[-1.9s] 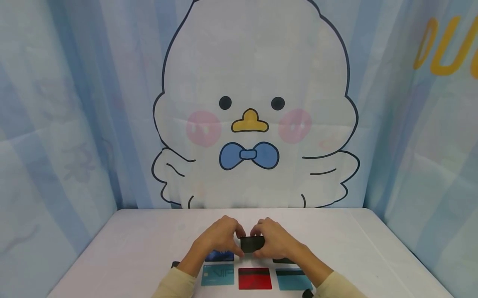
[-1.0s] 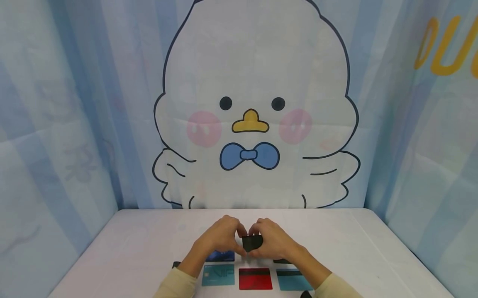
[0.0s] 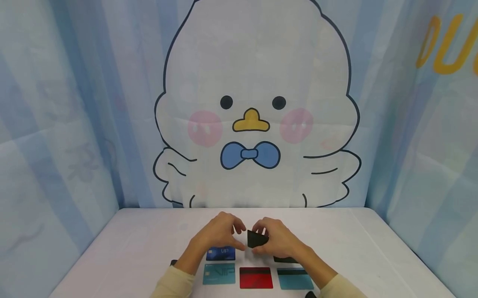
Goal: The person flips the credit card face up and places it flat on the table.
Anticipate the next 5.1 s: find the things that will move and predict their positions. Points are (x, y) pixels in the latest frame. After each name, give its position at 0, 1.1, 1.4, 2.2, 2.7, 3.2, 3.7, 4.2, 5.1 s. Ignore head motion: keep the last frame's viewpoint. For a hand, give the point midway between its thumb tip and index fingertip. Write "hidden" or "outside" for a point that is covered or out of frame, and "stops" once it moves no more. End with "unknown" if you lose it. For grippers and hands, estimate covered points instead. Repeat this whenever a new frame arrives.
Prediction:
plain black chip card: (257, 240) (251, 237) (251, 235) (254, 240) (254, 246) (254, 249) stops
left hand: (247, 239) (247, 241) (248, 242) (248, 242) (247, 246) stops
right hand: (253, 241) (255, 230) (256, 229) (261, 239) (262, 246) stops

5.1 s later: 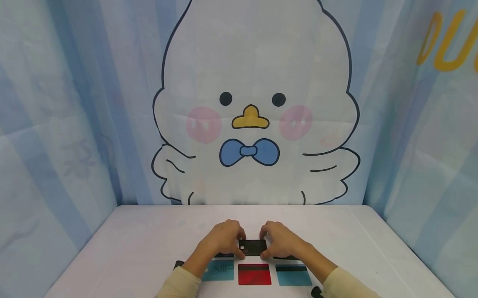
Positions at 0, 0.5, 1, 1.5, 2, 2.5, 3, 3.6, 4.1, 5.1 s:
red VIP card: (255, 274) (255, 274) (255, 274) (255, 274) (255, 274) (254, 275) (254, 274) (254, 272) (256, 265) (259, 263)
left hand: (247, 247) (247, 246) (247, 252) (247, 271) (246, 273) (246, 273) (246, 272) (246, 272) (246, 265) (250, 263)
right hand: (261, 247) (261, 246) (264, 252) (265, 269) (267, 272) (266, 273) (264, 274) (266, 272) (267, 266) (261, 264)

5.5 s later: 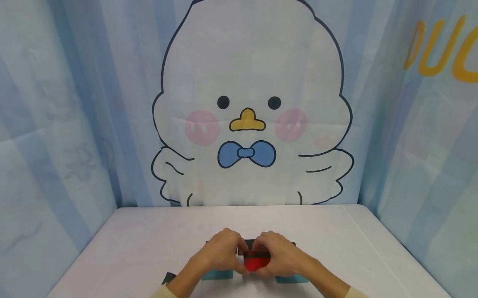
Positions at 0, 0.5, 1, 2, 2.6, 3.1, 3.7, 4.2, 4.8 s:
red VIP card: (257, 262) (258, 262) (258, 261) (257, 256) (252, 248) (252, 251) (253, 258) (253, 263) (253, 266)
left hand: (250, 263) (252, 261) (250, 257) (243, 251) (245, 254) (243, 254) (244, 258) (245, 263) (245, 265)
right hand: (254, 261) (252, 261) (253, 259) (256, 247) (259, 239) (260, 245) (261, 258) (262, 263) (262, 265)

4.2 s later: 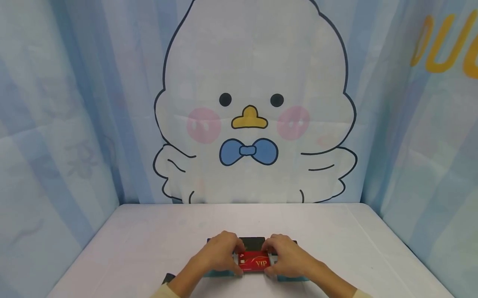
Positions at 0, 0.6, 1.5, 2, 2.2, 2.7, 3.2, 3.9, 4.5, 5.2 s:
black card with white VIP lettering: (295, 243) (295, 243) (295, 243) (295, 243) (295, 243) (289, 237) (292, 235) (293, 231) (292, 224) (290, 220)
left hand: (247, 261) (247, 263) (253, 253) (268, 245) (274, 243) (276, 244) (276, 245) (275, 244) (276, 238) (276, 237)
right hand: (263, 261) (263, 263) (269, 253) (287, 244) (291, 246) (293, 247) (293, 246) (293, 242) (293, 240) (289, 238)

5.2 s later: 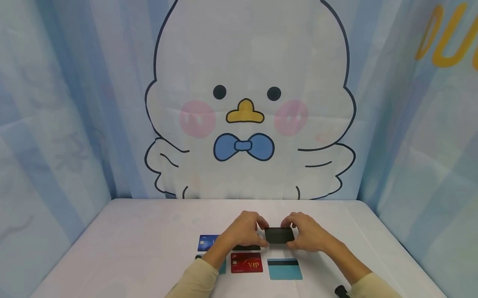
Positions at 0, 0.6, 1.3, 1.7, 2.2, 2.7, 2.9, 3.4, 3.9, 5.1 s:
black card with white VIP lettering: (279, 235) (279, 235) (278, 235) (280, 234) (280, 233) (279, 225) (279, 225) (279, 228) (278, 232) (277, 240)
right hand: (284, 236) (277, 236) (274, 235) (275, 233) (277, 226) (284, 219) (285, 218) (287, 222) (286, 229) (286, 239)

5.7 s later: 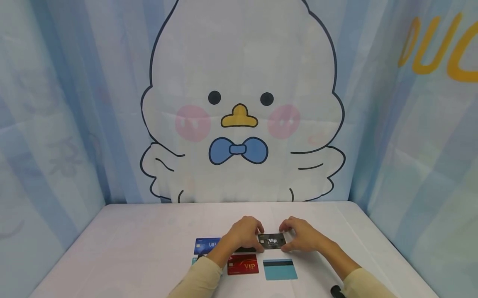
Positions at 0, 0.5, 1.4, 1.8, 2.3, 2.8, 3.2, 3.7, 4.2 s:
light blue card with black stripe: (280, 269) (280, 269) (280, 269) (279, 270) (279, 266) (280, 261) stops
left hand: (265, 239) (268, 246) (272, 270) (272, 271) (272, 265) (271, 260) (272, 259) (273, 257) (270, 253)
right hand: (281, 239) (284, 246) (289, 267) (289, 268) (289, 265) (287, 259) (282, 259) (276, 258) (277, 254)

